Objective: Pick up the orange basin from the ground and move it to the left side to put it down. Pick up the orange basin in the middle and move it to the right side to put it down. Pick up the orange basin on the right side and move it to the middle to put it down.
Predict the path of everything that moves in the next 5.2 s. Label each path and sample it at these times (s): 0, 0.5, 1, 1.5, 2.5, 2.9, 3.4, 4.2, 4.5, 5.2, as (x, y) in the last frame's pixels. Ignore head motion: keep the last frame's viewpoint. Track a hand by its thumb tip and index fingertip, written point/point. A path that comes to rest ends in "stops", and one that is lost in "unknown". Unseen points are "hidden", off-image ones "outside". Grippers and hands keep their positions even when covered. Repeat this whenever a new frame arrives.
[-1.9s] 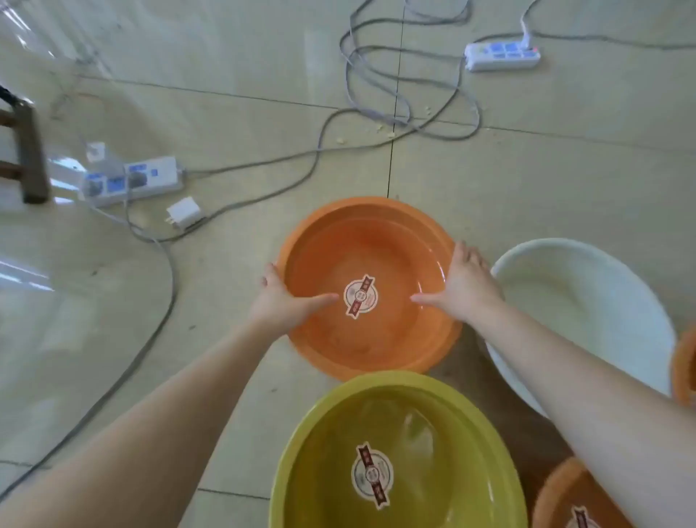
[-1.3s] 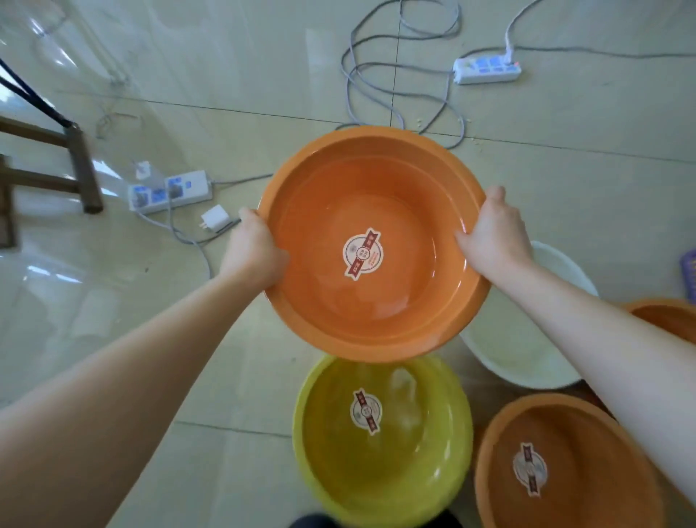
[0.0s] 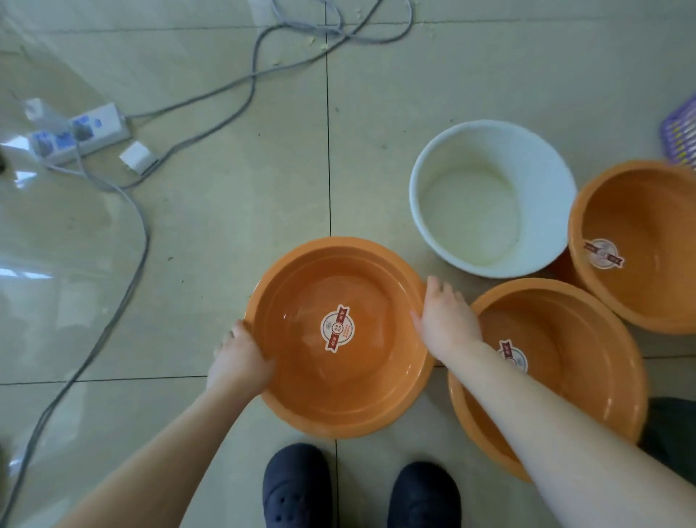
orange plastic basin: (549, 370) (549, 370) (537, 381) (613, 434) (338, 340) stops
orange plastic basin: (642, 246) (642, 246) (642, 246) (642, 246) (642, 246) (642, 246) (642, 246) (611, 256) (615, 260) (477, 282)
left hand: (267, 356)/(243, 332) (555, 382)/(507, 310) (483, 336)/(478, 283) (489, 306)/(498, 304) (255, 312)/(244, 304) (286, 327)/(252, 293) (687, 252)/(590, 200) (623, 220)/(592, 183) (599, 195)/(597, 178) (358, 221)/(338, 193)
right hand: (415, 308)/(430, 288) outside (606, 396)/(654, 378) outside (406, 295)/(421, 280) (423, 307)/(444, 291) outside outside outside (660, 283)/(671, 286)

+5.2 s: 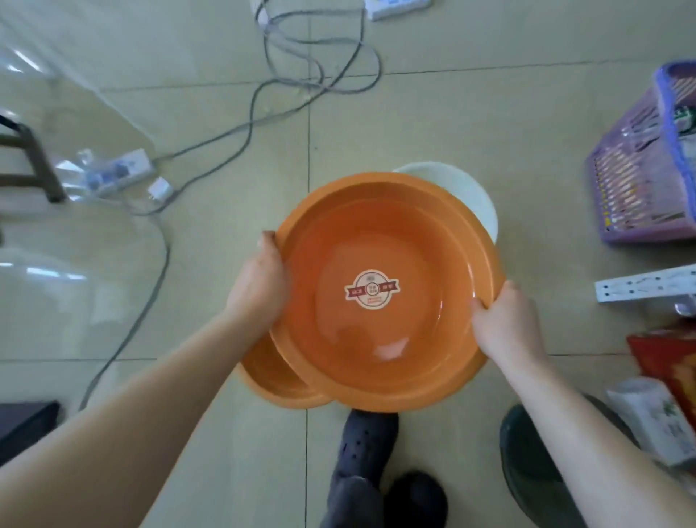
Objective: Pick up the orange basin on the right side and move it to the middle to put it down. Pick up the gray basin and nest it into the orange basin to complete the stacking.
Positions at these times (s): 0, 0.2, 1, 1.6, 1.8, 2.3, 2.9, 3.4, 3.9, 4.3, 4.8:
orange plastic basin: (385, 292) (309, 331) (313, 334) (309, 332) (315, 345) (449, 247) (430, 232) (420, 284) (414, 322) stops
left hand: (282, 257)/(274, 239) (202, 322)/(195, 318) (245, 344)/(225, 329) (247, 356)/(243, 352) (245, 360)/(241, 355) (351, 247)/(350, 235) (367, 229)/(364, 228) (360, 281)/(354, 279) (402, 329)/(371, 287) (567, 443)/(559, 390) (518, 401)/(519, 381)
right hand: (477, 295)/(490, 297) (386, 310)/(403, 308) (360, 323)/(380, 313) (364, 347)/(371, 346) (376, 356)/(384, 356) (537, 265)/(545, 272) (489, 246)/(499, 249) (480, 297)/(487, 302) (523, 363)/(538, 367) outside (595, 507)/(632, 522)

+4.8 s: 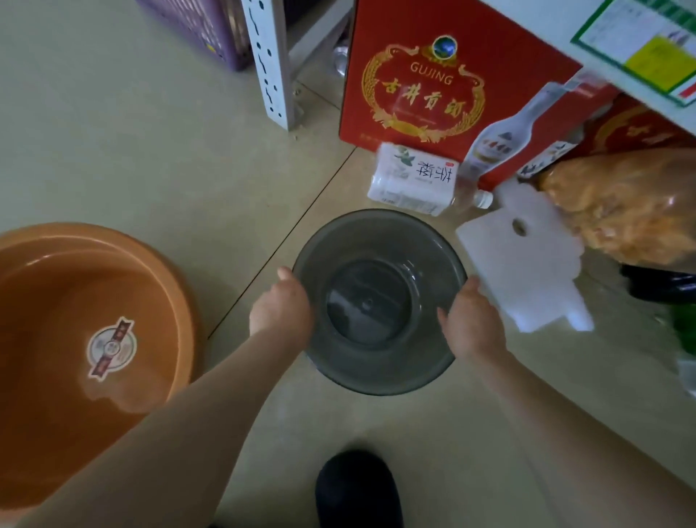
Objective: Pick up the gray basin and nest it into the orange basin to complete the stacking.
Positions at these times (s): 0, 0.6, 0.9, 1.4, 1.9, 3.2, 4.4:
orange plastic basin: (76, 359) (76, 359) (76, 359) (76, 359) (73, 359) (165, 209) (201, 146)
translucent gray basin: (378, 302) (15, 337) outside (47, 366) (55, 364) (120, 186) (189, 138)
left hand: (294, 297)/(280, 277) outside outside outside outside outside (113, 164)/(94, 175)
right hand: (441, 304)/(473, 280) (175, 240)/(200, 217) (54, 299)/(79, 259) (134, 301)/(109, 232) (122, 308)/(188, 224) (278, 148)/(304, 146) (259, 124)/(280, 118)

